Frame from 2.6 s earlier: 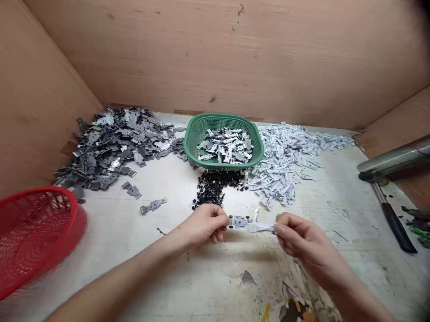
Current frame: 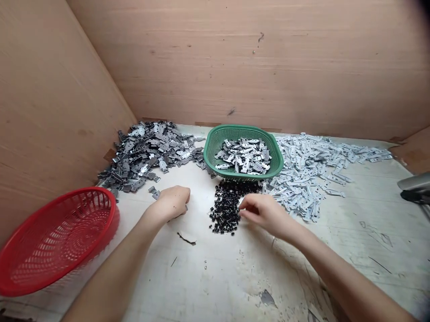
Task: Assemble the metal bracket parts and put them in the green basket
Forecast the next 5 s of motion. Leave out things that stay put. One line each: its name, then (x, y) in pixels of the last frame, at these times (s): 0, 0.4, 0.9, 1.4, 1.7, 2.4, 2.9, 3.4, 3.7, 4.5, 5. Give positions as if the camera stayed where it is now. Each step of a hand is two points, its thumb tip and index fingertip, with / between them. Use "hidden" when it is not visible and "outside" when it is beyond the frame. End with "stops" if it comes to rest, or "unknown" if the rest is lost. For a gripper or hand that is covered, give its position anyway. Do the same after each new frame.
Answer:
gray metal base plate: hidden hidden (253, 256) (261, 252) (262, 237) (259, 241) (263, 241) (263, 243) (262, 242) stops
small black wheel axle: hidden hidden (261, 217) (263, 228) (256, 239) (255, 240) stops
small black wheel axle: hidden hidden hidden hidden hidden hidden hidden (259, 216) (271, 235) (271, 240) (271, 240)
left hand: (181, 210)/(187, 206) (250, 264)/(256, 264) (241, 257)/(246, 261) (256, 253)/(249, 250) (257, 238)/(255, 234) (257, 240)/(247, 228) (257, 242)/(247, 228) (251, 245)/(247, 232) (253, 244)/(247, 230) stops
right hand: (241, 214)/(244, 218) (245, 215)/(241, 216) (269, 221)/(264, 221) (269, 236)/(267, 238) (269, 244)/(263, 246) (266, 244)/(261, 248) (269, 227)/(264, 227) (263, 218)/(262, 222) (280, 240)/(276, 242) (299, 217)/(286, 215) (306, 231)/(297, 225)

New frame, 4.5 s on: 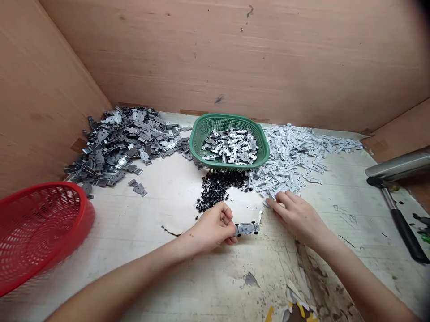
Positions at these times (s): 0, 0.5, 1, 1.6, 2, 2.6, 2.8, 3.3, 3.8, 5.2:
gray metal base plate: (246, 229) (245, 228) (245, 229) (247, 233) (247, 233) (247, 232) (250, 231) (249, 233) (245, 191) hidden
white bracket strip: hidden (272, 215) (278, 218) (250, 231) (250, 231) (249, 230) (252, 229) (250, 232) (246, 190) hidden
gray metal base plate: (138, 188) (138, 188) (138, 188) (138, 188) (138, 188) (138, 188) (138, 188) (138, 188) (138, 188) (246, 233)
left hand: (237, 230)/(232, 219) (237, 230)/(232, 219) (236, 230)/(232, 220) (238, 233)/(234, 221) (239, 230)/(234, 221) (244, 230)/(234, 221) (247, 226)/(235, 220) (248, 227)/(237, 221) (226, 200)/(221, 193) (237, 232)/(236, 231)
right hand: (281, 204)/(270, 203) (286, 217)/(279, 212) (292, 221)/(291, 222) (262, 227)/(258, 226) (262, 226)/(259, 225) (261, 225)/(260, 226) (265, 222)/(265, 220) (261, 226)/(265, 241) (258, 190)/(259, 202) (260, 226)/(257, 223)

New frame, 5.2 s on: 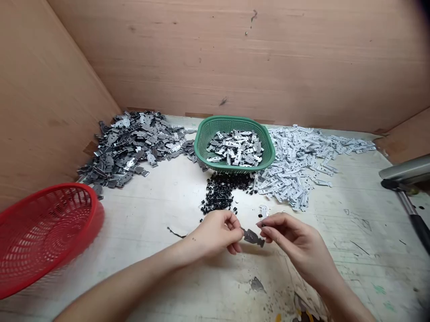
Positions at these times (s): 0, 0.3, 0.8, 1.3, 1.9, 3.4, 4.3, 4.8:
gray metal base plate: (252, 237) (252, 232) (253, 225) (255, 246) (255, 247) (254, 245) (250, 231) (251, 231)
small black wheel axle: (260, 217) (247, 232) (242, 226) (244, 244) (243, 244) (242, 242) (241, 231) (241, 230)
small black wheel axle: hidden hidden hidden hidden hidden (248, 207) (260, 232) (260, 231)
left hand: (243, 235)/(241, 234) (250, 236)/(247, 239) (240, 229)/(237, 232) (237, 247)/(239, 246) (238, 247)/(239, 246) (237, 247)/(240, 244) (240, 234)/(238, 234) (239, 233)/(238, 234)
right hand: (267, 229)/(263, 226) (258, 241)/(252, 240) (289, 213)/(283, 212) (238, 209)/(236, 213) (239, 200)/(238, 204) (258, 209)/(252, 210) (264, 236)/(266, 244) (271, 231)/(268, 232)

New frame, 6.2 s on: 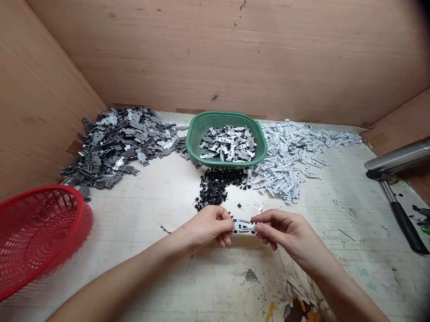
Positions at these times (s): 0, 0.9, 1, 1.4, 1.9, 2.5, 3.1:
gray metal base plate: (243, 227) (246, 228) (239, 227) (238, 224) (237, 225) (240, 222) (248, 140)
white bracket strip: (245, 226) (247, 226) (239, 226) (238, 222) (237, 223) (240, 221) (248, 138)
left hand: (236, 227)/(232, 230) (244, 226)/(238, 224) (249, 230)/(242, 231) (247, 227)/(240, 232) (248, 228)/(244, 233) (244, 221)/(241, 228) (231, 199)/(226, 184)
right hand: (257, 225)/(253, 223) (255, 225)/(258, 235) (252, 224)/(255, 236) (251, 228)/(258, 238) (251, 225)/(253, 232) (252, 229)/(250, 233) (259, 156)/(260, 165)

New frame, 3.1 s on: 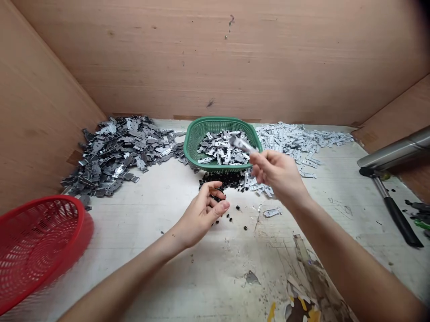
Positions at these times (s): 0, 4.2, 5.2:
green toy car body: hidden (213, 227) (233, 251)
left hand: (228, 201)/(224, 187) (216, 242)/(211, 254) (223, 251)/(233, 246)
right hand: (254, 159)/(255, 168) (297, 222)/(296, 225) (297, 217)/(295, 219)

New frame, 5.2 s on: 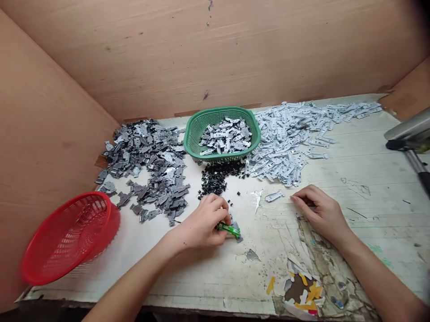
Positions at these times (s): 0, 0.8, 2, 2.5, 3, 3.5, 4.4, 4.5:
white bracket strip: (275, 196) (256, 209) (261, 208) (260, 206) stops
green toy car body: (230, 230) (256, 214) (260, 213) (260, 213) (261, 212) (261, 220) hidden hidden
left hand: (221, 229)/(229, 226) (248, 221)/(247, 209) (250, 215)/(249, 212) (251, 214)/(250, 212) (251, 216)/(250, 206) (253, 218)/(258, 203) (224, 189)/(225, 180) (201, 175)/(202, 172)
right hand: (296, 199)/(294, 201) (266, 207)/(262, 208) (276, 209)/(275, 210) (272, 204)/(270, 208) (282, 196)/(279, 199) (268, 223)/(268, 221) (282, 210)/(278, 210) (270, 207)/(265, 207)

